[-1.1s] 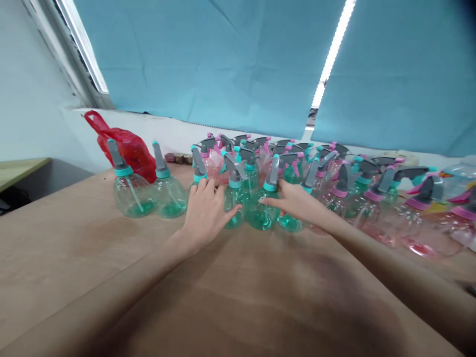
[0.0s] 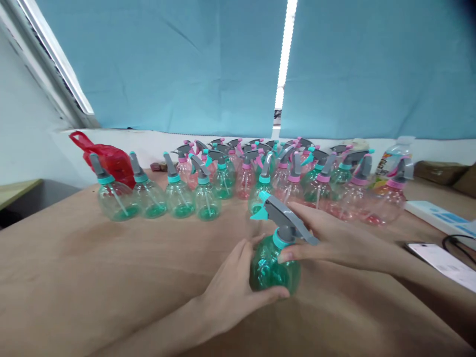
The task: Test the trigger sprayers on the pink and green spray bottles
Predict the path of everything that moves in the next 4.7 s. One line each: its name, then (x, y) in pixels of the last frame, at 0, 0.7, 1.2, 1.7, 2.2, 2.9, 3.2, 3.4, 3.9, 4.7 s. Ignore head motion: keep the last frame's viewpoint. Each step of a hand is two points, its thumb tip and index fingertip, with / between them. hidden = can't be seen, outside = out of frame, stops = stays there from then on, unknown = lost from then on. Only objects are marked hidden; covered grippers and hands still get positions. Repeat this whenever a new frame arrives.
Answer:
green spray bottle with grey and teal trigger: (276, 258) (308, 246) (309, 244) (309, 242) (312, 240) stops
left hand: (287, 296)/(271, 238) (309, 278)/(292, 232) (227, 222)/(223, 219) (241, 234)/(240, 228) (269, 260)/(268, 234) (268, 257)/(264, 232) stops
right hand: (282, 256)/(273, 230) (293, 209)/(291, 206) (294, 212)/(289, 208) (295, 211)/(290, 209) (299, 211)/(306, 220) (297, 218)/(291, 208) stops

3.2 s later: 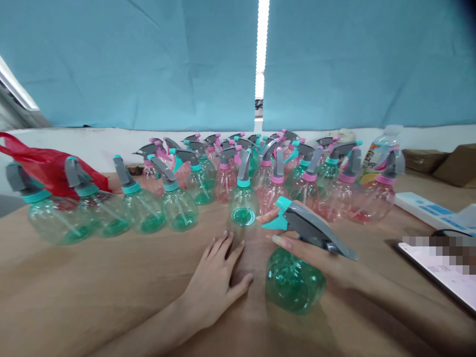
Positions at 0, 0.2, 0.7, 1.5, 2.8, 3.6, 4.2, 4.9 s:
right hand: (274, 240)/(270, 225) (275, 241)/(270, 225) (275, 241)/(272, 225) (276, 240)/(271, 224) (279, 239)/(275, 241) (279, 242)/(271, 225) (276, 243)/(267, 223) (277, 244)/(268, 222)

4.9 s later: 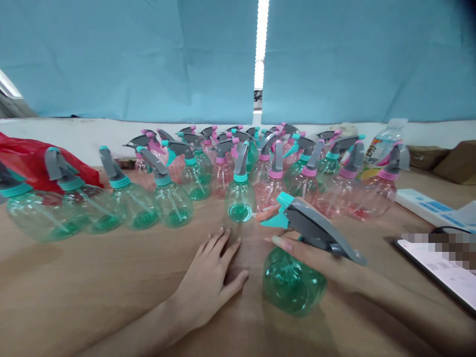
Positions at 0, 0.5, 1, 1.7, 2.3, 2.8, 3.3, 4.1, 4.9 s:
green spray bottle with grey and teal trigger: (297, 269) (297, 269) (298, 268) (299, 265) (299, 265) (298, 265) (302, 262) stops

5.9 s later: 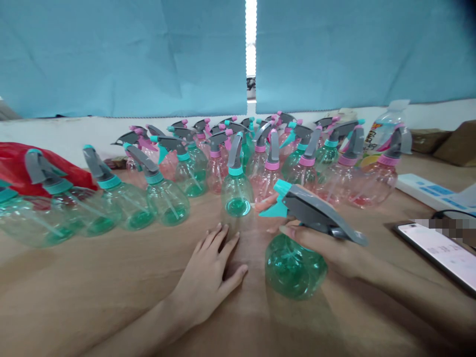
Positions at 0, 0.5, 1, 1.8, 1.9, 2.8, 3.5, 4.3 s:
green spray bottle with grey and teal trigger: hidden hidden (302, 257) (302, 261) (301, 261) (213, 222) (202, 199) (200, 193)
left hand: (245, 267)/(239, 236) (244, 266)/(239, 236) (244, 266)/(239, 236) (245, 264)/(239, 236) (246, 265)/(239, 235) (190, 282)/(194, 255) stops

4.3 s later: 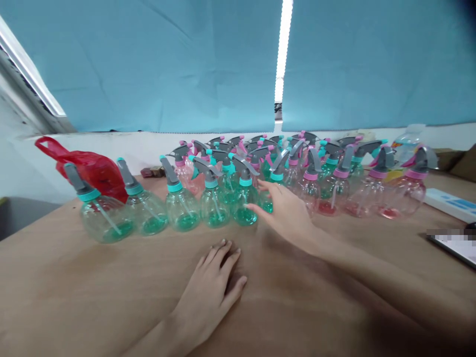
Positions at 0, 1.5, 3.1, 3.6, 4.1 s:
green spray bottle with grey and teal trigger: (272, 188) (291, 212) (399, 248) (384, 227) (385, 226)
left hand: (243, 277)/(241, 254) (271, 263)/(271, 240) (330, 290)/(311, 237) (316, 277)/(307, 240) (314, 274)/(309, 240)
right hand: (248, 204)/(259, 184) (290, 214)/(287, 198) (364, 210)/(353, 209) (360, 196)/(360, 205) (360, 202)/(345, 199)

